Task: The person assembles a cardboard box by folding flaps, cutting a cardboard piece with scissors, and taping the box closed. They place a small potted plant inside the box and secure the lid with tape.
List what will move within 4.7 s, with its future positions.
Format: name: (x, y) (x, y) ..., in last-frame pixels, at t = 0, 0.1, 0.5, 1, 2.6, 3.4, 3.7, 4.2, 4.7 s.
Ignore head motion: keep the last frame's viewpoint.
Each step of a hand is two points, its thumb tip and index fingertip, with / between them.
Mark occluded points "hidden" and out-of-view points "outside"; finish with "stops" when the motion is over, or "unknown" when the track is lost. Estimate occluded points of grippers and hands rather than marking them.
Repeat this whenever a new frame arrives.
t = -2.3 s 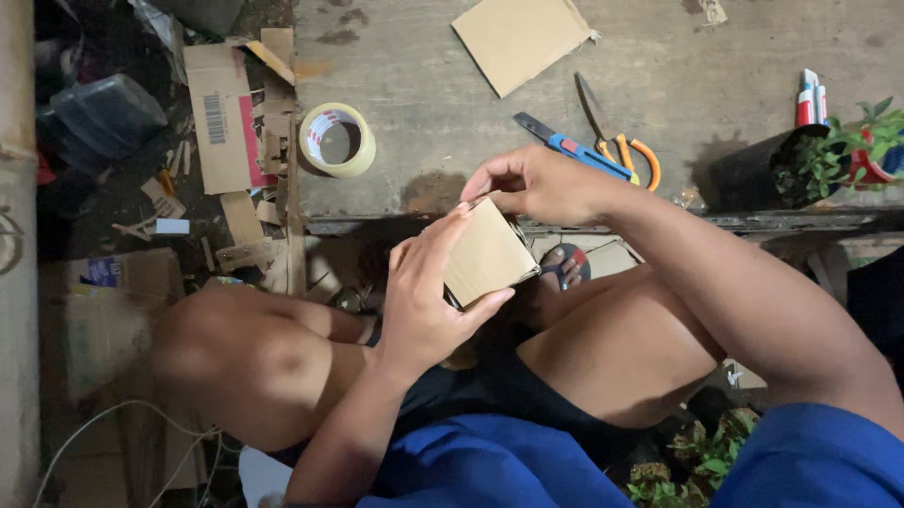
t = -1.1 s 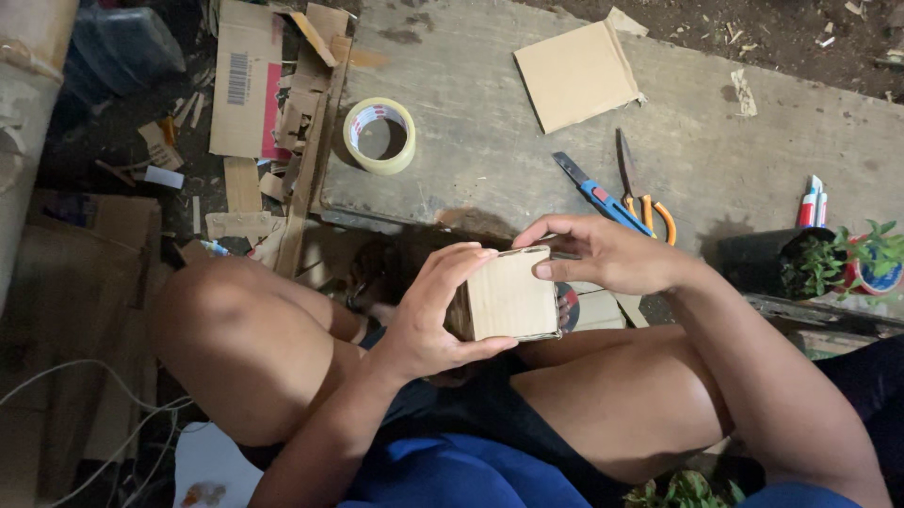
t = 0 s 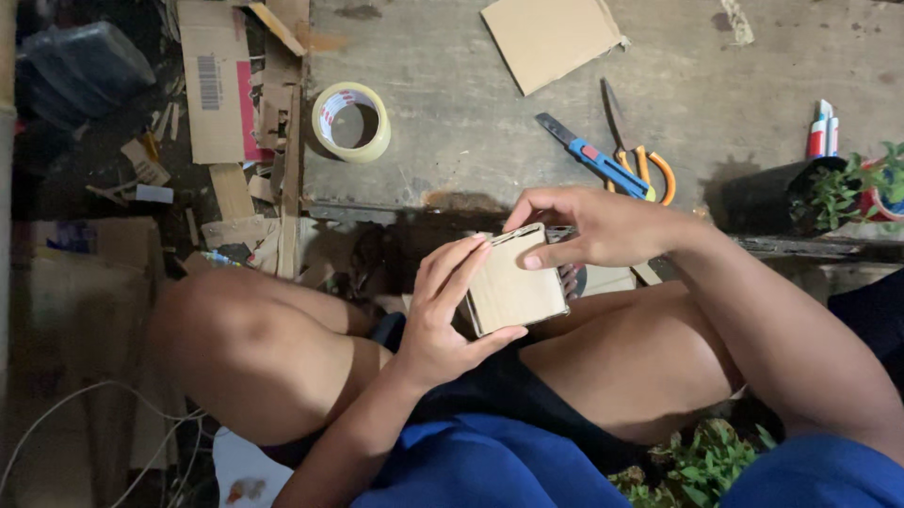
tall cardboard box: (511, 285) (516, 285) (514, 287) (514, 282) (592, 22) (457, 21) outside outside outside
clear packing tape roll: (350, 121) (350, 121) (350, 121) (350, 121) (350, 121) hidden hidden hidden (416, 212)
left hand: (522, 333)/(487, 245) (523, 330)/(487, 245) (461, 281)/(458, 255) (467, 299)/(443, 292) unknown
right hand: (525, 264)/(508, 240) (526, 269)/(509, 241) (528, 274)/(512, 242) (528, 267)/(514, 239) (713, 43)/(644, 49) outside (418, 283)/(412, 267) (332, 138)/(319, 96) (464, 256)/(434, 188)

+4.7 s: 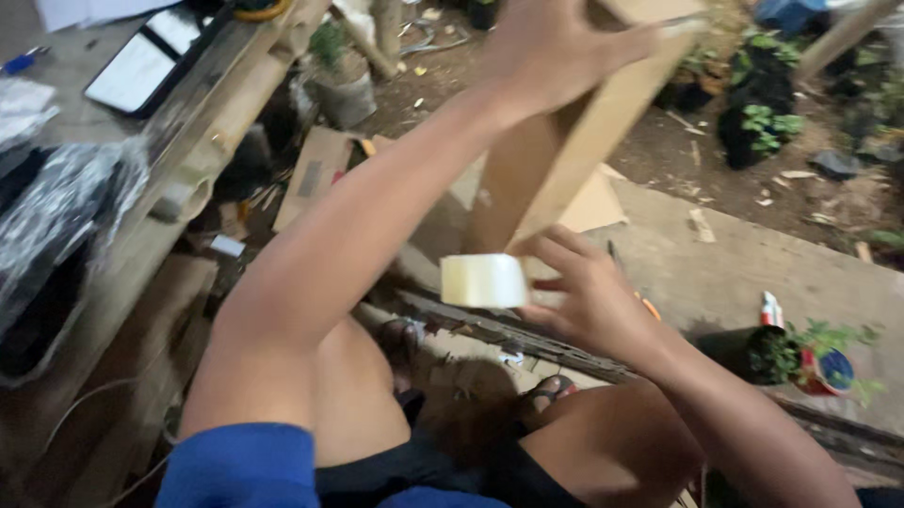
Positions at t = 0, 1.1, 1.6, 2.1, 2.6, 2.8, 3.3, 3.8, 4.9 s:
tall cardboard box: (572, 134) (616, 227) (589, 216) (574, 216) (574, 216) (574, 216) (574, 216) (548, 205) (553, 207)
clear packing tape roll: (484, 281) outside outside outside (647, 11) outside outside (619, 4) (639, 24)
left hand: (654, 43)/(614, 5) (619, 254)/(666, 64) (590, 226)/(620, 42) (553, 85)/outside outside outside outside (530, 44)/(546, 48) (529, 122)/(529, 108)
right hand: (522, 310)/(515, 259) outside outside (673, 48)/outside (597, 84)/outside (599, 73)/outside (598, 73)/outside (602, 80)/outside (642, 51)/outside

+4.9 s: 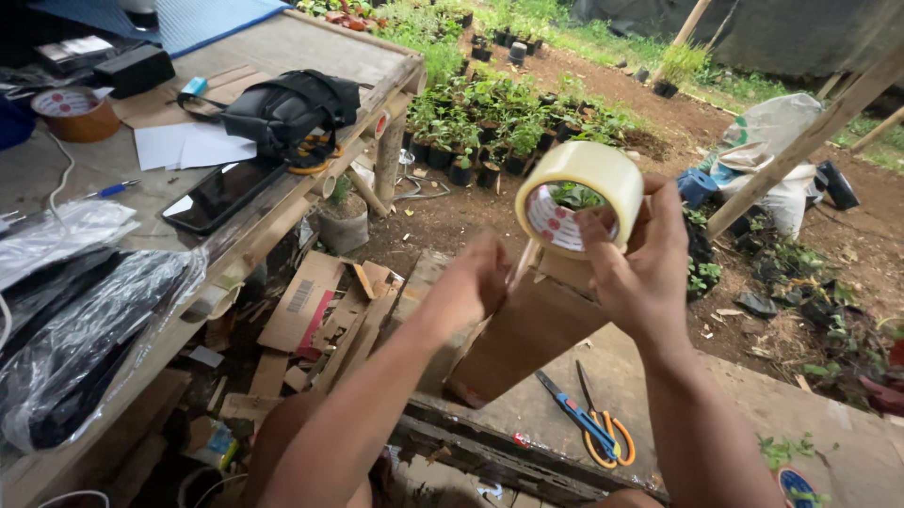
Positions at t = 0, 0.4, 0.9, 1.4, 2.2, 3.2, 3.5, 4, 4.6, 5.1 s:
tall cardboard box: (528, 322) (527, 331) (546, 339) (544, 334) (550, 328) (558, 304) (552, 301) (528, 310) (565, 284) (567, 281)
clear packing tape roll: (579, 199) (571, 203) (599, 231) (572, 233) (607, 342) (563, 336) (581, 345) (545, 349) (519, 355) (519, 355)
left hand: (507, 255)/(506, 245) (551, 286)/(529, 208) (583, 324)/(601, 244) (567, 316)/(575, 250) (583, 359)/(622, 247) (574, 335)/(613, 270) (567, 317)/(604, 266) (539, 309)/(556, 263) (541, 325)/(581, 286) (571, 269)/(577, 231)
right hand: (583, 214)/(614, 188) (581, 209)/(610, 183) (686, 193)/(611, 215) (604, 171)/(575, 200) (601, 313)/(589, 317) (586, 308)/(579, 316) (610, 314)/(586, 316) (594, 340)/(568, 342) (635, 319)/(642, 274) (552, 286)/(591, 211)

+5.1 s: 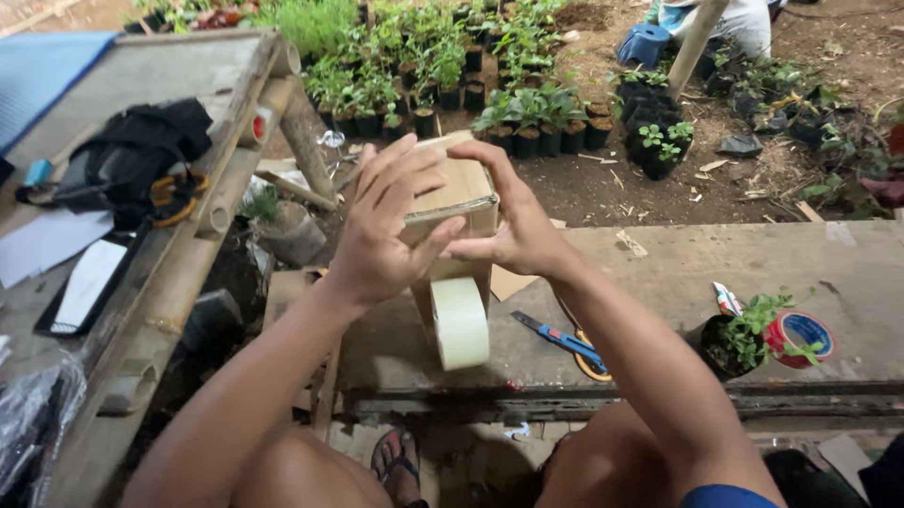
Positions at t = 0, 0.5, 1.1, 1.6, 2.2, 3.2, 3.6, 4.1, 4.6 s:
tall cardboard box: (452, 240) (442, 230) (451, 225) (451, 225) (451, 225) (412, 234) (375, 251) (364, 241) (364, 241)
clear packing tape roll: (459, 323) (459, 323) (459, 323) (480, 327) (496, 329) (486, 340) (449, 407) (419, 389) (464, 285)
blue utility knife: (561, 339) (561, 339) (552, 336) (604, 250) (627, 281) (485, 238) (475, 240) (566, 310) (528, 345)
left hand: (453, 225)/(437, 183) (452, 243)/(418, 147) (465, 384)/(417, 308) (477, 374)/(451, 291) (488, 374)/(454, 273) (466, 381)/(450, 315) (433, 440)/(454, 370) (396, 424)/(443, 346) (408, 327)/(388, 193)
right hand: (448, 247)/(459, 150) (482, 267)/(511, 122) (570, 355)/(569, 330) (620, 264)/(598, 242) (530, 293)/(500, 258) (455, 264)/(470, 193) (431, 263)/(459, 184) (559, 265)/(561, 272) (483, 386)/(536, 301)

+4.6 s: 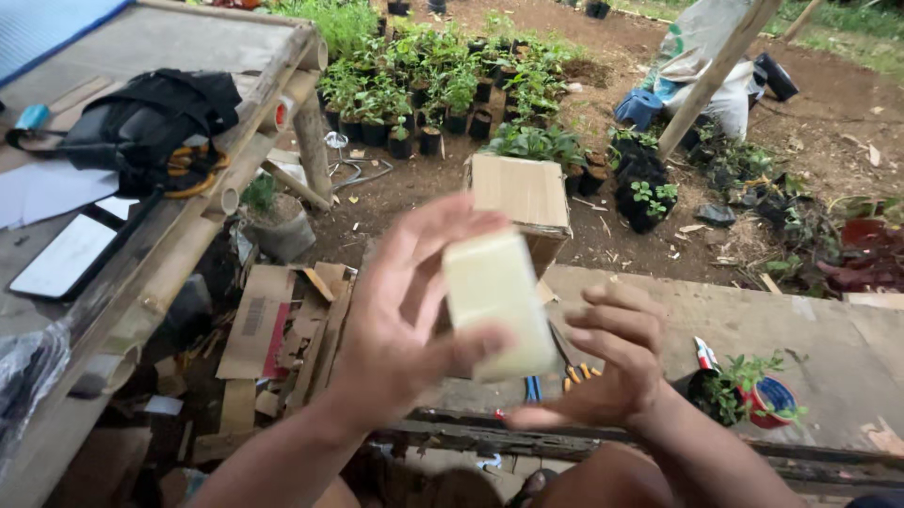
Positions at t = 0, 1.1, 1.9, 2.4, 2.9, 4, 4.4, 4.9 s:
tall cardboard box: (516, 233) (491, 263) (489, 275) (476, 294) (473, 303) (500, 269) (503, 267) (490, 261)
clear packing tape roll: (497, 306) (550, 139) (540, 149) (541, 168) (614, 210) (562, 289) (560, 288) (534, 318)
left hand: (500, 342)/(469, 205) (464, 238)/(462, 198) (520, 236)/(458, 160) (530, 258)/(516, 139) (500, 281)/(481, 152) (525, 280)/(550, 205) (515, 269)/(548, 202) (505, 287)/(529, 234)
right hand: (513, 411)/(586, 332) (536, 118)/(545, 103) (524, 128)/(535, 106) (523, 111)/(520, 144) (548, 166)/(586, 203) (569, 244)/(560, 270) (581, 260)/(563, 277) (563, 300)/(538, 310)

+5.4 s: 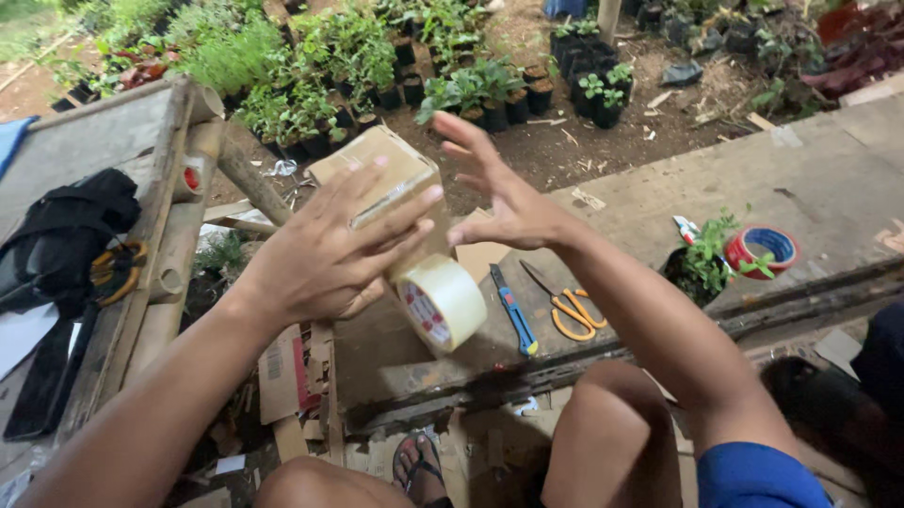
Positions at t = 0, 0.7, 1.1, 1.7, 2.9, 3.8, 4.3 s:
tall cardboard box: (395, 219) (385, 223) (379, 227) (377, 224) (377, 224) (390, 243) (397, 241)
clear packing tape roll: (441, 302) (441, 302) (441, 302) (439, 318) (457, 310) (416, 411) (379, 388)
blue utility knife: (514, 310) (514, 310) (514, 310) (518, 312) (547, 243) (389, 233) (463, 236)
left hand: (392, 280)/(434, 224) (390, 242)/(360, 191) (343, 223)/(349, 172) (431, 356)/(365, 301) (436, 363)/(397, 281) (400, 443)/(401, 396) (375, 411)/(377, 324)
right hand: (452, 236)/(443, 124) (405, 265)/(385, 134) (540, 267)/(537, 247) (513, 303)/(519, 275) (480, 256)/(471, 226) (390, 251)/(390, 188) (504, 196)/(504, 143)

